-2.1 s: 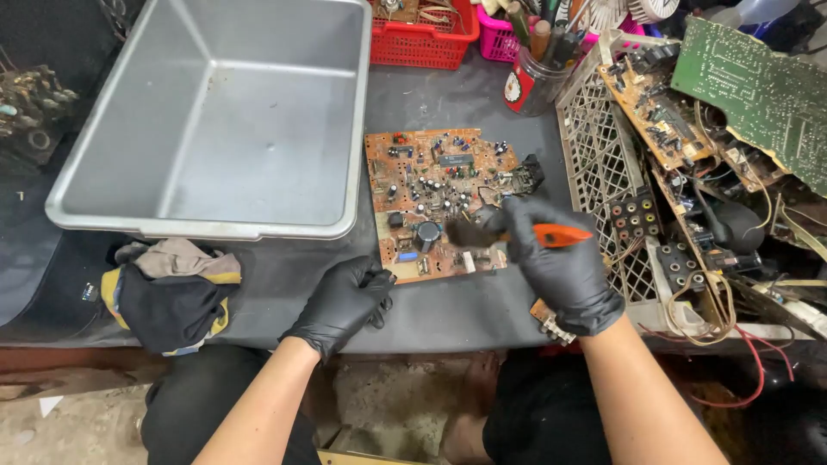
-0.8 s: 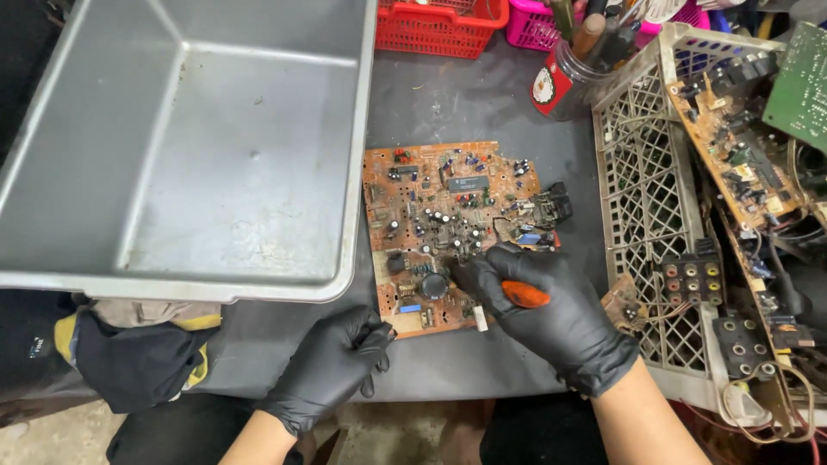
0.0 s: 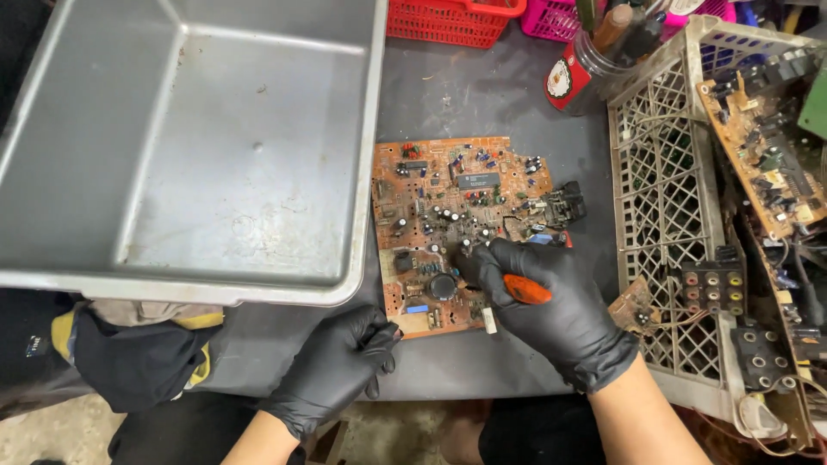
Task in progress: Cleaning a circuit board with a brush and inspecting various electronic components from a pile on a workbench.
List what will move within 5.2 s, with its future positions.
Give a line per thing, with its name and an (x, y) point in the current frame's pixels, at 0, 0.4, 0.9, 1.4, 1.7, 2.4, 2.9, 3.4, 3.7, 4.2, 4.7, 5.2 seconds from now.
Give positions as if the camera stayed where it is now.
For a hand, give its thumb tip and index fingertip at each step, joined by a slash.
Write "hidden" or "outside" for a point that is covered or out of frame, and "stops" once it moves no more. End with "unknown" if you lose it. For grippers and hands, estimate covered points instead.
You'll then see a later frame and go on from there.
paintbrush with orange handle: (496, 278) (504, 262) (511, 249) (548, 231) (549, 238) (561, 247) (561, 247) (530, 238) (540, 229) (570, 208) (582, 214) (585, 244)
left hand: (395, 330)/(385, 351) (395, 330)/(384, 351) (398, 331)/(388, 355) (398, 331)/(394, 352) (399, 331)/(397, 348) (396, 329)/(395, 346) (393, 325)/(388, 344) (393, 325)/(386, 348) (393, 325)/(385, 346) (376, 319)/(373, 334) stops
right hand: (490, 261)/(489, 287) (487, 248)/(487, 261) (490, 223)/(518, 260) (526, 203)/(519, 215) (531, 214)/(543, 247) (541, 209)/(545, 253) (540, 211)/(549, 254) (519, 211)/(503, 232) (532, 195)/(532, 235) (570, 173)/(542, 195) (582, 179)/(559, 206) (576, 203)/(586, 260)

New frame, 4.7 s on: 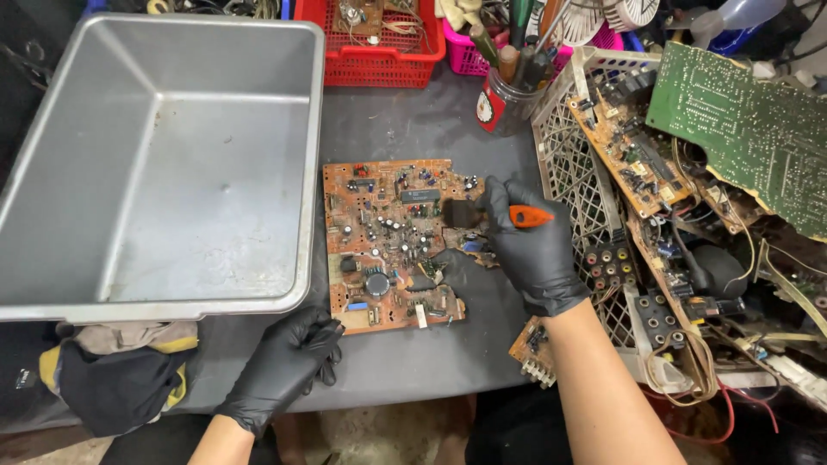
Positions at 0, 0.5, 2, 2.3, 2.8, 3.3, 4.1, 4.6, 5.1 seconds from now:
large broken orange circuit board: (399, 244) (397, 242) (393, 248) (392, 251) (394, 255) (392, 258) (387, 258) stops
paintbrush with orange handle: (498, 214) (503, 239) (492, 209) (487, 201) (464, 181) (452, 170) (444, 219) (406, 251) (414, 261)
left hand: (339, 328)/(337, 340) (336, 327)/(335, 337) (334, 324)/(335, 335) (334, 325)/(330, 340) (338, 331)/(330, 349) (346, 335)/(333, 357) stops
right hand: (492, 185)/(479, 209) (490, 205)/(506, 253) (487, 185)/(485, 211) (487, 177)/(479, 189) (460, 157)/(450, 178) (449, 146)/(440, 163) (437, 186)/(427, 217) (395, 224)/(407, 253) (408, 236)/(424, 273)

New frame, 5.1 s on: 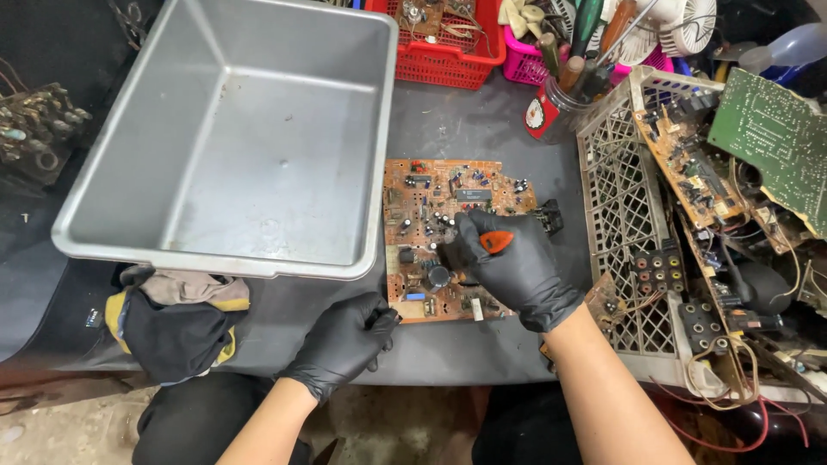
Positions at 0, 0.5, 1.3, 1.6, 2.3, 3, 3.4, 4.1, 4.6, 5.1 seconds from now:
large broken orange circuit board: (455, 240) (453, 241) (445, 243) (448, 244) (461, 262) (465, 265) (467, 277) (463, 279) (461, 259) (478, 265)
paintbrush with orange handle: (474, 248) (446, 249) (413, 290) (418, 325) (445, 341) (491, 322) (449, 346) (453, 343) (530, 296) (525, 305)
left hand: (393, 314)/(385, 336) (392, 316)/(381, 336) (389, 321)/(391, 335) (373, 307)/(379, 314) (381, 296)/(381, 307) (412, 334)/(411, 298) (386, 306)/(412, 273) (396, 313)/(410, 269) (387, 313)/(394, 328) (420, 310)/(424, 325)
right hand: (470, 225)/(484, 260) (436, 231)/(438, 247) (396, 270)/(407, 293) (401, 307)/(414, 325) (423, 332)/(418, 330) (474, 305)/(483, 324) (427, 353)/(424, 339) (427, 343)/(426, 339) (524, 267)/(505, 284) (507, 281)/(496, 287)

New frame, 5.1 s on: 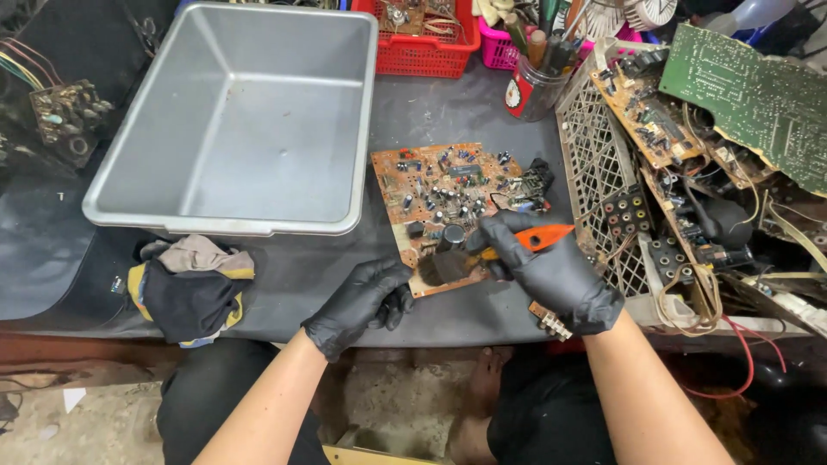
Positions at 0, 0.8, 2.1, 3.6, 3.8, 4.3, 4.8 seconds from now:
large broken orange circuit board: (452, 214) (447, 209) (441, 200) (442, 191) stops
paintbrush with orange handle: (499, 249) (464, 281) (489, 270) (541, 226) (540, 223) (544, 216) (498, 224)
left hand: (408, 271)/(414, 285) (412, 267)/(412, 285) (398, 254)/(398, 270) (389, 252)/(390, 245) (390, 251)/(390, 246) (397, 253)/(400, 255) (395, 256)/(397, 243)
right hand: (480, 227)/(472, 236) (444, 257)/(451, 284) (456, 266)/(457, 253) (534, 203)/(526, 224) (537, 199)/(526, 219) (538, 193)/(533, 216) (484, 201)/(483, 220)

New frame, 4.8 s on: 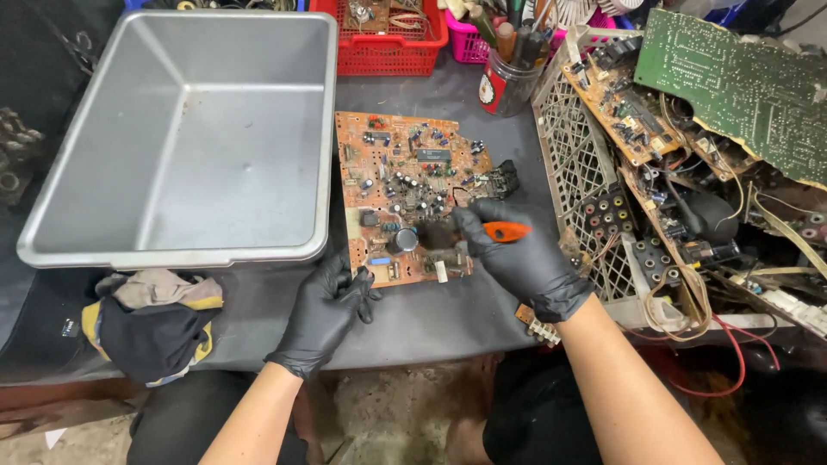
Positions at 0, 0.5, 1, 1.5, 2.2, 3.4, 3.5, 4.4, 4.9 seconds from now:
paintbrush with orange handle: (474, 232) (485, 190) (445, 115) (436, 107) (462, 88) (513, 101) (500, 107) (465, 107) (512, 108)
left hand: (370, 272)/(372, 257) (368, 273)/(373, 259) (369, 274)/(373, 242) (367, 277)/(367, 229) (365, 286)/(379, 252) (371, 284)/(377, 253) (369, 288)/(374, 249) (370, 285)/(367, 243) (368, 284)/(367, 245)
right hand: (458, 209)/(458, 229) (480, 170)/(472, 187) (438, 99)/(437, 98) (428, 96)/(428, 89) (467, 71)/(449, 65) (523, 83)/(512, 116) (514, 80)/(499, 111) (476, 84)/(452, 96) (513, 88)/(508, 123)

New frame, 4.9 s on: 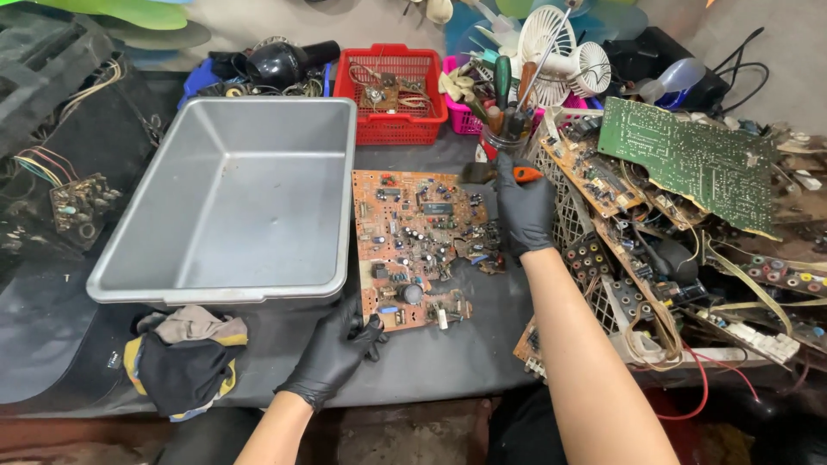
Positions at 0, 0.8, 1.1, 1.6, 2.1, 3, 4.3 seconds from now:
paintbrush with orange handle: (503, 173) (480, 199) (484, 212) (486, 203) (498, 208) (474, 235) (474, 235)
left hand: (381, 323)/(380, 288) (381, 323)/(374, 279) (382, 325)/(374, 278) (382, 320)/(383, 293) (381, 320)/(380, 289) (388, 321)/(395, 317) (399, 340)/(407, 325)
right hand: (503, 158)/(500, 185) (484, 177)/(482, 202) (489, 191)/(484, 213) (484, 180)/(477, 196) (493, 195)/(488, 205) (454, 276)/(462, 216) (400, 249)/(423, 267)

